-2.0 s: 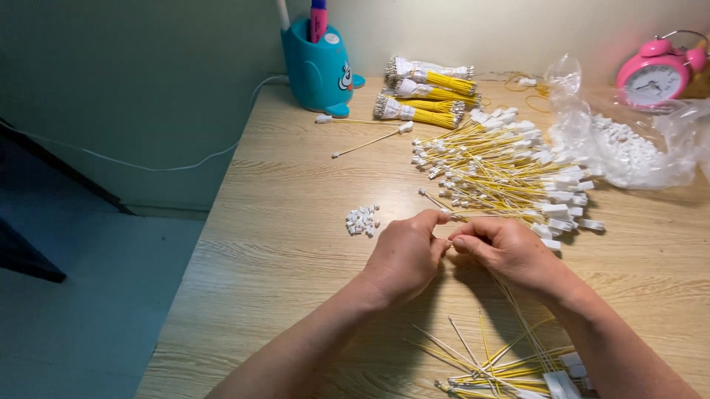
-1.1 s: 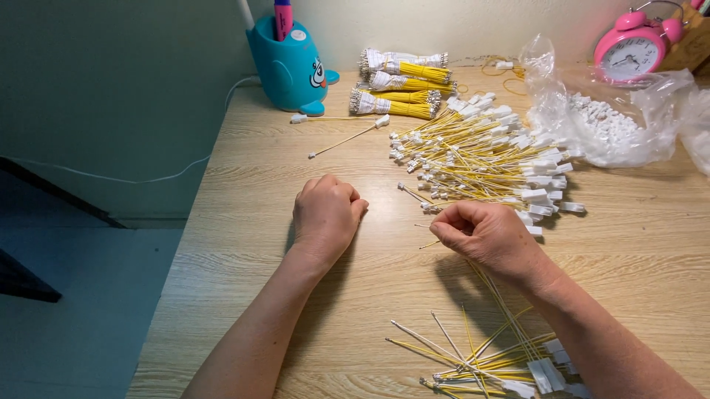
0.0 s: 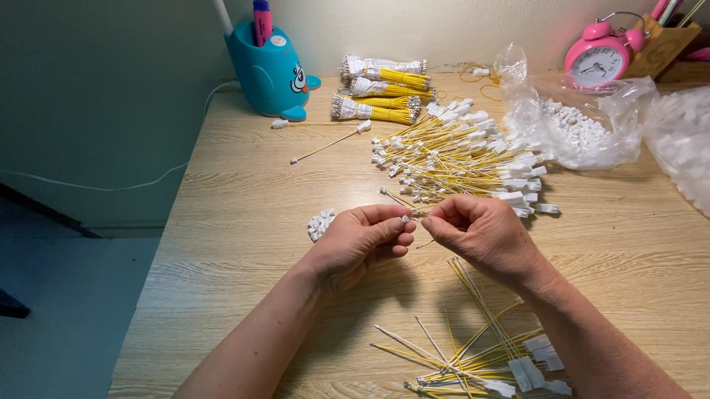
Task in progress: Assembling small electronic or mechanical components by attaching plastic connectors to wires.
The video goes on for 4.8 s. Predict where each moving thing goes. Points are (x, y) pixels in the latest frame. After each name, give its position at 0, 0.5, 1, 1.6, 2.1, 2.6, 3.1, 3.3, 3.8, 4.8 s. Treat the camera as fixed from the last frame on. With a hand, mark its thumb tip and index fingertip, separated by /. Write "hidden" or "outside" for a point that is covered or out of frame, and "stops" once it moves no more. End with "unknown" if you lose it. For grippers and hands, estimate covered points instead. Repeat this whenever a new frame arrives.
yellow and white wire pair with white plug: (430, 233) (429, 236) (450, 230) (449, 233) (444, 239) (441, 239) (443, 241) (442, 240) (432, 237) (439, 232)
small white connector: (406, 219) (406, 220) (408, 227) (412, 232) (411, 236) (411, 235) (415, 237) (415, 235) (410, 235) (413, 228)
left hand: (403, 220)/(411, 213) (403, 220)/(409, 216) (405, 225)/(410, 225) (407, 229)/(414, 230) (409, 237)/(413, 236) (409, 235)/(414, 236) (412, 236)/(418, 238) (412, 233)/(418, 235) stops
right hand: (428, 224)/(430, 225) (426, 224)/(428, 226) (433, 224)/(435, 226) (434, 230)/(437, 234) (435, 237)/(440, 240) (432, 233)/(438, 238) (431, 234)/(439, 239) (430, 229)/(436, 238) (423, 232)/(433, 236) (423, 233)/(429, 233)

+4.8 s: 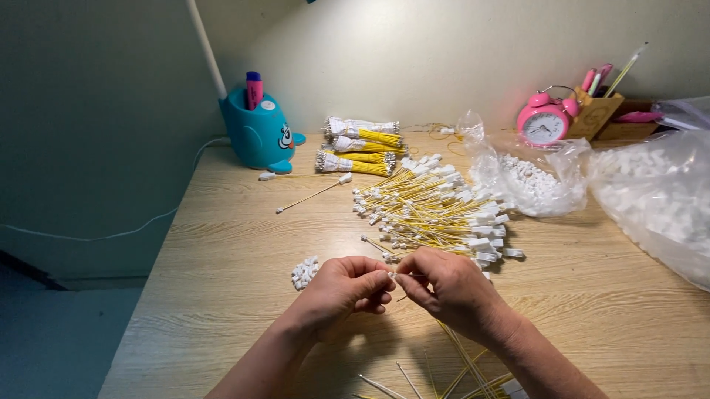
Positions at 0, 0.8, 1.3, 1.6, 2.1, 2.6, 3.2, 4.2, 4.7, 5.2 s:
yellow and white wire pair with white plug: (415, 277) (410, 284) (403, 273) (402, 271) (402, 267) (403, 268) (405, 268) (434, 256) (431, 255) (419, 268)
left hand: (390, 277)/(393, 276) (390, 273)/(394, 274) (380, 264)/(386, 267) (382, 264)/(387, 268) (382, 266)/(388, 269) (381, 267)/(389, 269) (384, 270)/(390, 273) (390, 273)/(396, 277) (390, 269)/(395, 274) (385, 265)/(391, 268)

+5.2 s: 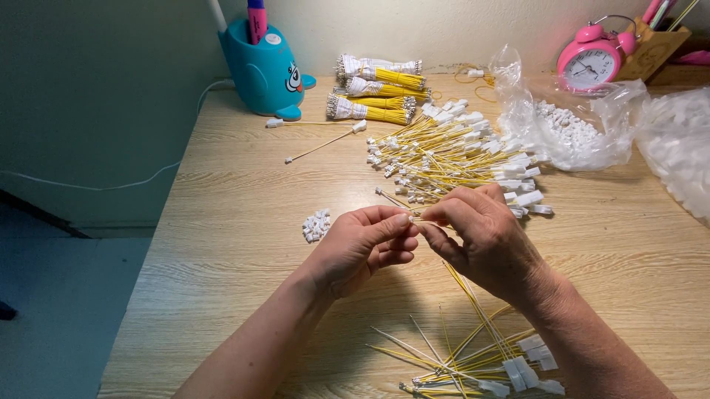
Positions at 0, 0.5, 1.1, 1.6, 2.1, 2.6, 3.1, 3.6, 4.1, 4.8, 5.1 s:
yellow and white wire pair with white plug: (442, 222) (440, 223) (442, 223) (441, 225) (445, 222) (447, 219) (441, 210) (438, 202) stops
small white connector: (412, 218) (409, 222) (408, 222) (411, 224) (409, 224) (410, 224) (401, 212) (383, 201) stops
left hand: (404, 217)/(410, 221) (404, 218)/(403, 211) (403, 219)/(405, 212) (406, 221)/(407, 213) (405, 222)/(407, 210) (408, 221)/(410, 208) (396, 212)/(404, 201) (378, 196)/(389, 200) (372, 196)/(383, 205) (376, 196)/(388, 207) (378, 198)/(386, 207)
right hand: (421, 225)/(428, 224) (426, 227)/(433, 232) (429, 225)/(432, 229) (428, 226)/(431, 232) (419, 228)/(425, 234) (416, 229)/(427, 236) (430, 219)/(429, 204) (475, 210)/(473, 208) (488, 204)/(474, 202) (496, 199)/(483, 196) (493, 201)/(480, 199)

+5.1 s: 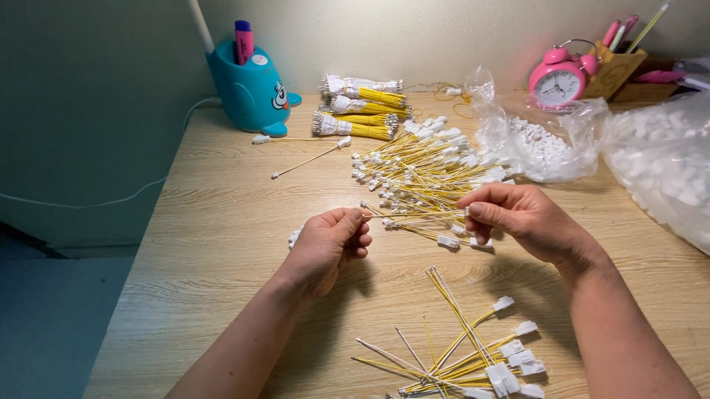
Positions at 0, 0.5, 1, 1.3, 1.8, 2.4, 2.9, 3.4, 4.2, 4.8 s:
yellow and white wire pair with white plug: (466, 331) (466, 331) (466, 331) (466, 331) (466, 331) (462, 307) (471, 250) (431, 232) (440, 255) (427, 269)
left hand: (363, 211)/(371, 220) (369, 221)/(375, 218) (370, 221)/(374, 212) (368, 215)/(373, 207) (361, 214)/(367, 198) (441, 296)/(455, 274) (440, 299)/(414, 292) (381, 220)/(389, 229) (417, 245)/(418, 243) (369, 258)/(370, 268)
right hand: (472, 212)/(460, 210) (475, 211)/(463, 213) (476, 210)/(464, 211) (469, 204)/(463, 199) (479, 244)/(470, 236) (493, 292)/(494, 282) (527, 236)/(534, 222) (489, 234)/(496, 225) (446, 247)/(438, 225) (457, 274)/(451, 250)

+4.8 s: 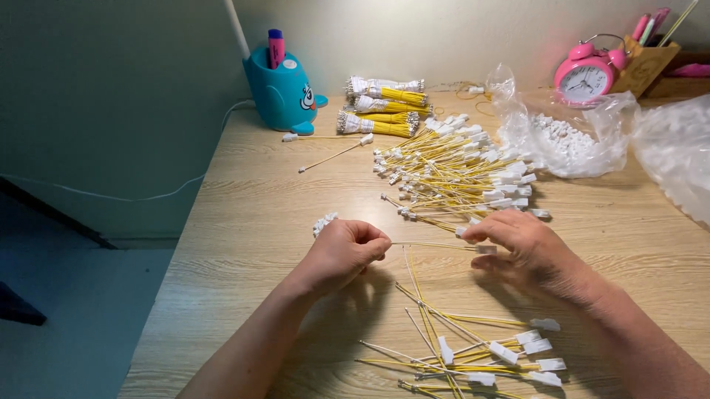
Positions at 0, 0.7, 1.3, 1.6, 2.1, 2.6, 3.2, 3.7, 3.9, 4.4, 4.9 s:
yellow and white wire pair with white plug: (438, 245) (430, 237) (425, 238) (417, 240) (419, 242) (427, 231) (423, 240) stops
left hand: (388, 243)/(388, 253) (392, 244)/(391, 238) (401, 253)/(397, 251) (328, 204)/(335, 195) (350, 230)/(345, 223) (395, 218)/(399, 213) (394, 225)/(398, 224) stops
right hand: (474, 263)/(467, 239) (401, 236)/(401, 242) (408, 224)/(407, 231) (407, 228)/(406, 227) (410, 231)/(409, 232) (418, 221)/(415, 218) (414, 231)/(411, 237) (415, 233)/(416, 241) (415, 233)/(418, 242) (413, 237)/(412, 240) (420, 233)/(416, 233)

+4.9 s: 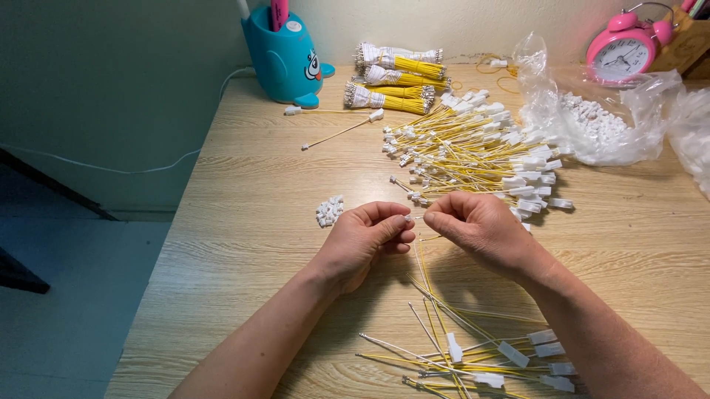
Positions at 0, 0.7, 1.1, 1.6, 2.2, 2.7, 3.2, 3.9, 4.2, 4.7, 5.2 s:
yellow and white wire pair with white plug: (436, 227) (436, 230) (437, 231) (450, 224) (448, 225) (431, 218) (427, 218) (430, 209) (428, 217) (436, 218) (436, 224)
left hand: (405, 217)/(408, 211) (409, 219)/(411, 213) (411, 220)/(411, 214) (414, 224)/(416, 218) (418, 226)/(419, 222) (403, 212)/(406, 209) stops
right hand: (432, 222)/(428, 222) (429, 219)/(429, 225) (428, 219)/(429, 227) (428, 222)/(434, 229) (423, 225)/(425, 228) (434, 204)/(427, 215) (425, 221)/(427, 225) (423, 212)/(434, 217) (424, 221)/(423, 224) (431, 217)/(434, 221) (431, 222)/(430, 230)

